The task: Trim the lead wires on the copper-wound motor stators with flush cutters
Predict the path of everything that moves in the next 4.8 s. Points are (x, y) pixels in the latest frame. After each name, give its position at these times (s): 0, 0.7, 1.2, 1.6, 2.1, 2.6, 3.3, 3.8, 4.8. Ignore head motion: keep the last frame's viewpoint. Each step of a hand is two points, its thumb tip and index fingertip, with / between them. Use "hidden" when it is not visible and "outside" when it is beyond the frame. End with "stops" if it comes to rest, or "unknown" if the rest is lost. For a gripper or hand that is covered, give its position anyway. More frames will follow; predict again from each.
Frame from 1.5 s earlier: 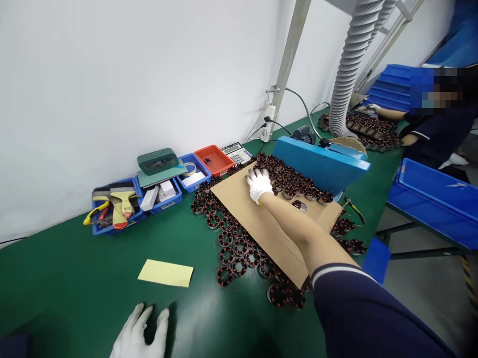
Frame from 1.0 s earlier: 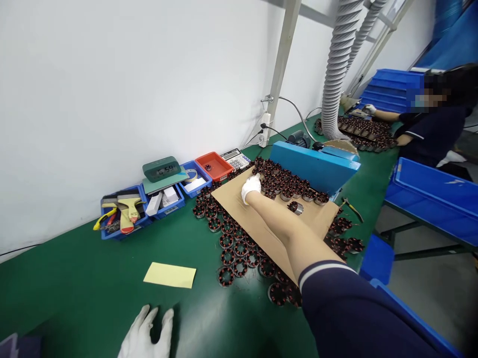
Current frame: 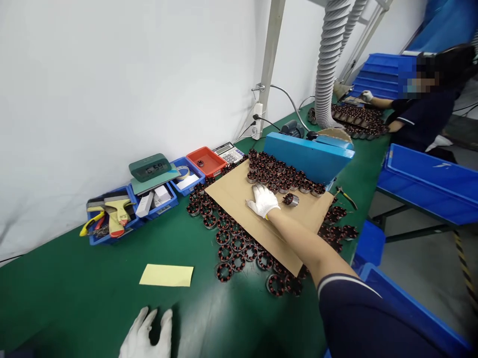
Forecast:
right hand: (248, 201)/(254, 187) (256, 216)/(261, 204) (417, 347)/(392, 299) outside outside unknown

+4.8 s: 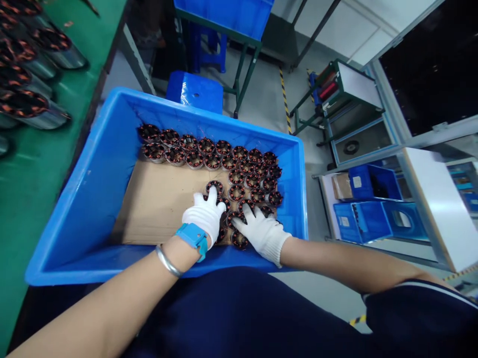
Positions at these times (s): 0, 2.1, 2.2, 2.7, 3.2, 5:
bunch of copper-wound stators: (230, 219) (223, 221) (220, 220) (224, 224) (223, 223) hidden
left hand: (211, 223)/(221, 208) (211, 229)/(211, 204) (212, 227)/(211, 205) (214, 224)/(213, 207) (205, 215)/(209, 202) (117, 313)/(87, 269)
right hand: (249, 228)/(233, 220) (242, 229)/(228, 223) (242, 228)/(228, 222) (241, 227)/(226, 218) (240, 224)/(223, 212) (276, 239)/(262, 203)

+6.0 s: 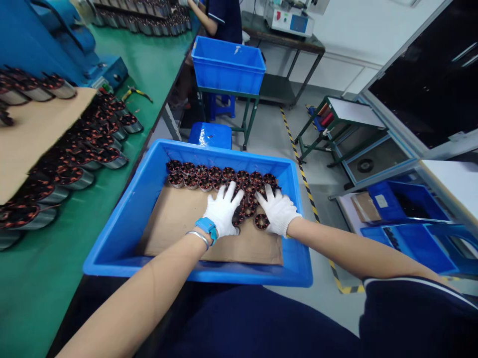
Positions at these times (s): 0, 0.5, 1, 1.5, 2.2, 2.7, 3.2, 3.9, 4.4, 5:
bunch of copper-wound stators: (248, 202) (248, 202) (247, 204) (247, 204) (244, 207) (244, 202) (242, 215) (239, 220) stops
left hand: (237, 231)/(244, 191) (244, 228)/(245, 189) (242, 230)/(245, 189) (237, 230)/(247, 189) (231, 237)/(243, 192) (234, 226)/(247, 185) (230, 236)/(244, 200) (225, 248)/(237, 215) (224, 249)/(235, 219) (223, 254)/(236, 229)
right hand: (268, 229)/(255, 194) (262, 232)/(252, 189) (261, 231)/(251, 190) (259, 233)/(250, 189) (257, 238)/(243, 191) (257, 224)/(249, 199) (256, 236)/(247, 215) (251, 246)/(246, 223) (251, 245)/(247, 222) (251, 239)/(248, 221)

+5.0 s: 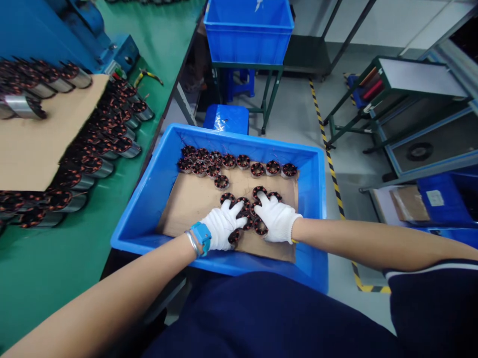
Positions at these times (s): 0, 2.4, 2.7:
bunch of copper-wound stators: (249, 213) outside outside
left hand: (232, 245)/(246, 222) outside outside
right hand: (261, 234)/(259, 214) outside outside

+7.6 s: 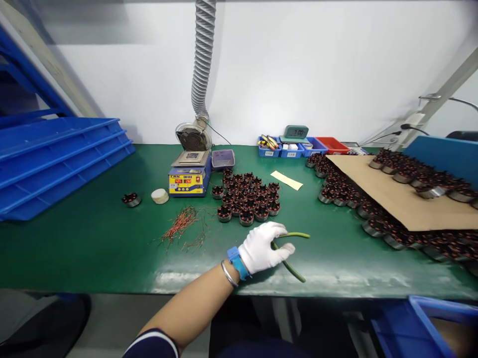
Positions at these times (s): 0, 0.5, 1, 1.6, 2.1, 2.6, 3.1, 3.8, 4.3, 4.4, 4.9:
green-handled flush cutters: (286, 250) (282, 246) (282, 246) (282, 246) (282, 246) (281, 247) (326, 241) (328, 243) (326, 239) (326, 240) (329, 243)
bunch of copper-wound stators: (248, 208) (248, 208) (248, 208) (248, 208) (261, 205) (255, 202) stops
small bunch of copper-wound stators: hidden hidden (321, 218) (276, 213) (276, 206) (280, 206) stops
left hand: (293, 249)/(288, 234) (236, 169)/(232, 164) (233, 164)/(229, 163) (246, 181)/(236, 174) (269, 219)/(251, 194) (254, 205)/(239, 192) (257, 231)/(237, 211) (262, 265)/(242, 241) (255, 266)/(242, 245) (254, 264)/(241, 244) (259, 261)/(237, 235)

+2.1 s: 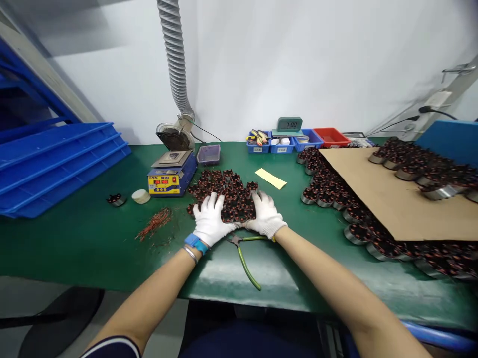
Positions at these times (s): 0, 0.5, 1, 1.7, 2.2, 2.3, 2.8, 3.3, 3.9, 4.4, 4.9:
green-handled flush cutters: (246, 250) (246, 250) (297, 245) (298, 248) (297, 244) (297, 245) (298, 248) (296, 243) (302, 237) (298, 239) (298, 239)
copper-wound stator: hidden hidden hidden (224, 215) (224, 215) (224, 215) (224, 215) (224, 215) (222, 218) (229, 269) (241, 257)
left hand: (239, 221)/(223, 195) (219, 207)/(205, 193) (214, 235)/(198, 214) (215, 269)/(199, 244) (207, 270)/(195, 249) (206, 268)/(195, 248) (215, 265)/(196, 238) (219, 266)/(201, 238) (227, 225)/(223, 220) (220, 280)/(226, 228) (247, 271)/(244, 250)
right hand: (240, 223)/(251, 191) (266, 245)/(266, 242) (323, 259)/(321, 247) (325, 266)/(322, 252) (325, 265)/(321, 251) (327, 266)/(324, 251) (333, 280)/(333, 263) (325, 263)/(331, 261) (325, 253)/(332, 254) (295, 282)/(296, 256) (247, 302)/(253, 298)

